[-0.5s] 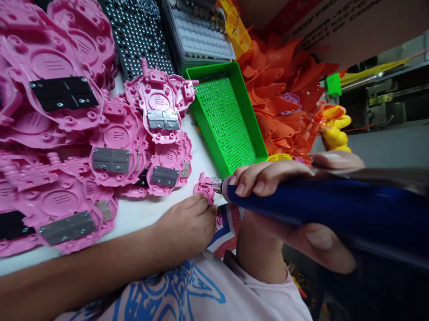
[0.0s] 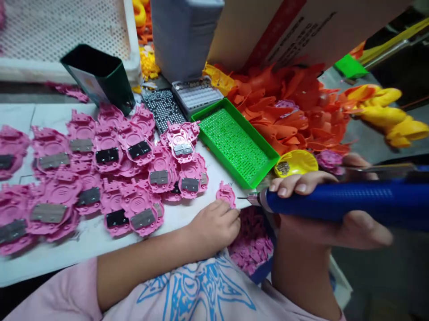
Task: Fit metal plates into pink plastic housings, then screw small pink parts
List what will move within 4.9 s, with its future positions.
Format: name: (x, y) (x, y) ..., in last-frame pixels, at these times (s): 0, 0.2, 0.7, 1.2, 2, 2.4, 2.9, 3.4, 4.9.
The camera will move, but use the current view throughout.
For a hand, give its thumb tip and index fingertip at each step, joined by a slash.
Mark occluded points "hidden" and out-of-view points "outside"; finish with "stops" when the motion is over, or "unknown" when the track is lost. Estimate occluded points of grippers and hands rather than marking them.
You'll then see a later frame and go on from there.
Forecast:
blue electric screwdriver: (345, 202) (420, 251) outside hidden (401, 127) outside (426, 178) (388, 178) outside
pink plastic housing with metal plate: (226, 197) (229, 197) (252, 221) hidden hidden hidden hidden hidden hidden
pink plastic housing with metal plate: (181, 141) (181, 141) (181, 141) (190, 130) (235, 220) (222, 213) (220, 207) (220, 208) (213, 212)
left hand: (237, 223)/(236, 222) (234, 227)/(238, 219) (245, 252)/(249, 233) (197, 154)/(190, 147) (229, 252)/(242, 243) (206, 236)/(226, 231) (213, 234)/(226, 226) (212, 235)/(226, 226) (195, 248)/(217, 233)
right hand: (350, 209)/(339, 175) (405, 266)/(405, 201) outside outside (321, 132)/(314, 137) (336, 128)/(321, 136) (344, 201)/(313, 175) (318, 198)/(302, 170) (376, 139)/(364, 134)

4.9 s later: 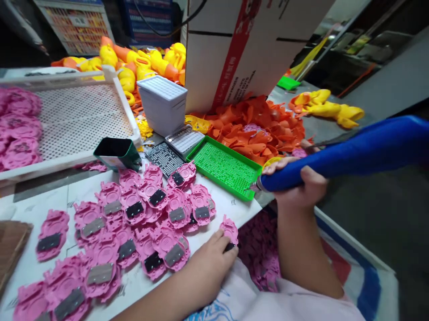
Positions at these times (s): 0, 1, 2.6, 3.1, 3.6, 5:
blue electric screwdriver: (345, 156) (311, 148) (248, 206) (246, 205) (244, 203) (285, 183)
left hand: (226, 271)/(239, 251) (227, 255)/(237, 243) (227, 248)/(236, 240) (228, 249)/(236, 241) (230, 250)/(237, 239) (315, 278)/(297, 247)
right hand: (297, 164)/(293, 159) (277, 157)/(274, 162) (262, 199)/(252, 204) unknown

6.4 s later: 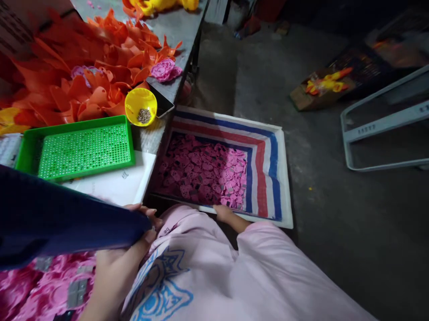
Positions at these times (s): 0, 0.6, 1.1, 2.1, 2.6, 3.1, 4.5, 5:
blue electric screwdriver: (67, 218) (8, 208) (116, 198) (111, 202) (124, 181) hidden (54, 81) (47, 77)
pink plastic housing with metal plate: (83, 226) (83, 226) (83, 226) (83, 226) (83, 226) (79, 223) (132, 197) (129, 198)
crate with striped liner: (221, 169) (175, 184) stops
left hand: (157, 223)/(140, 207) (155, 218)/(142, 201) (130, 249)/(124, 224) (101, 264)/(101, 241) (124, 260)/(123, 227) (83, 244)/(86, 226) (141, 213)/(144, 204) (134, 213)/(139, 197)
right hand: (212, 215)/(213, 210) (186, 183)/(184, 180) (23, 315)/(23, 232) unknown

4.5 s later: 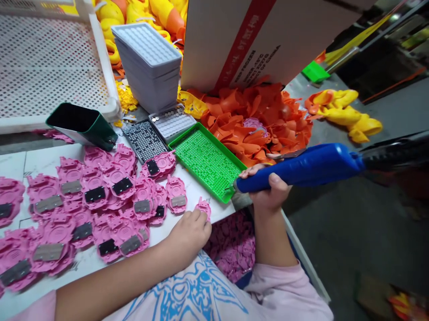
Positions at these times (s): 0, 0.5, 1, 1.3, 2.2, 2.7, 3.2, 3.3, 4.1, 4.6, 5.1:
blue electric screwdriver: (302, 169) (308, 173) (306, 175) (300, 174) (309, 177) (302, 178) (308, 202) (301, 205) (273, 207) (282, 205) (296, 178)
left hand: (202, 235)/(205, 228) (200, 230)/(208, 220) (203, 235)/(209, 226) (221, 283)/(238, 270) (214, 253)/(218, 253) (207, 237)/(210, 227) (205, 237)/(209, 226) (205, 235)/(209, 226) (205, 234)/(210, 224) (203, 238)/(210, 227) (201, 239)/(210, 228)
right hand: (271, 175)/(264, 171) (280, 179)/(266, 174) (275, 178)/(260, 176) (273, 179)/(263, 174) (277, 180)/(270, 168) (274, 182)/(263, 177) (314, 210)/(291, 177) (305, 216)/(284, 180) (252, 220)/(243, 191) (272, 220)/(256, 183) (273, 183)/(264, 172)

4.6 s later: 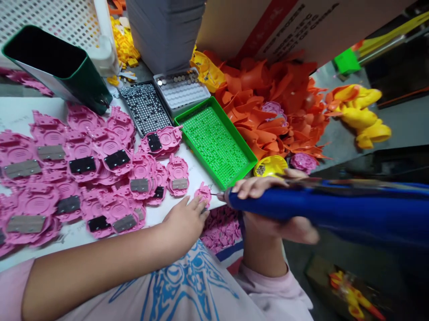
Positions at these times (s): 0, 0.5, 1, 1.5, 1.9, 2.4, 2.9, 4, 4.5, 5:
blue electric screwdriver: (328, 207) (334, 175) (336, 177) (336, 180) (330, 179) (334, 181) (333, 178) (332, 178) (334, 180) (325, 203)
right hand: (306, 222)/(294, 175) (300, 176)/(289, 162) (303, 178)/(293, 160) (303, 180)/(292, 166) (299, 180)/(279, 170) (310, 183)/(300, 159) (300, 178)/(296, 157) (298, 179)/(294, 158) (303, 182)/(290, 162) (334, 219)/(311, 170)

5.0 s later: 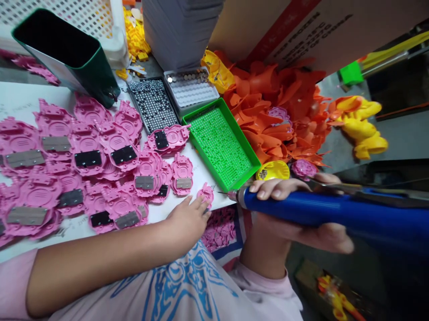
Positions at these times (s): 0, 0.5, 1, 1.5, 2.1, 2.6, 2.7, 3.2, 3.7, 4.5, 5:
blue electric screwdriver: (339, 212) (319, 202) (319, 219) (379, 228) (349, 189) (346, 189) (349, 190) (358, 220) (326, 206) (313, 220) (359, 207)
pink plastic housing with metal plate: (182, 175) (182, 175) (182, 175) (182, 175) (181, 167) (202, 191) stops
right hand: (346, 229)/(327, 179) (285, 212)/(276, 176) (256, 222)/(256, 184) (366, 227)/(356, 190) (309, 186)/(304, 169) (307, 187)/(299, 171) (308, 188)/(303, 170) (364, 231)/(343, 189) (286, 209)/(277, 177) (256, 222)/(257, 183) (337, 210)/(318, 174)

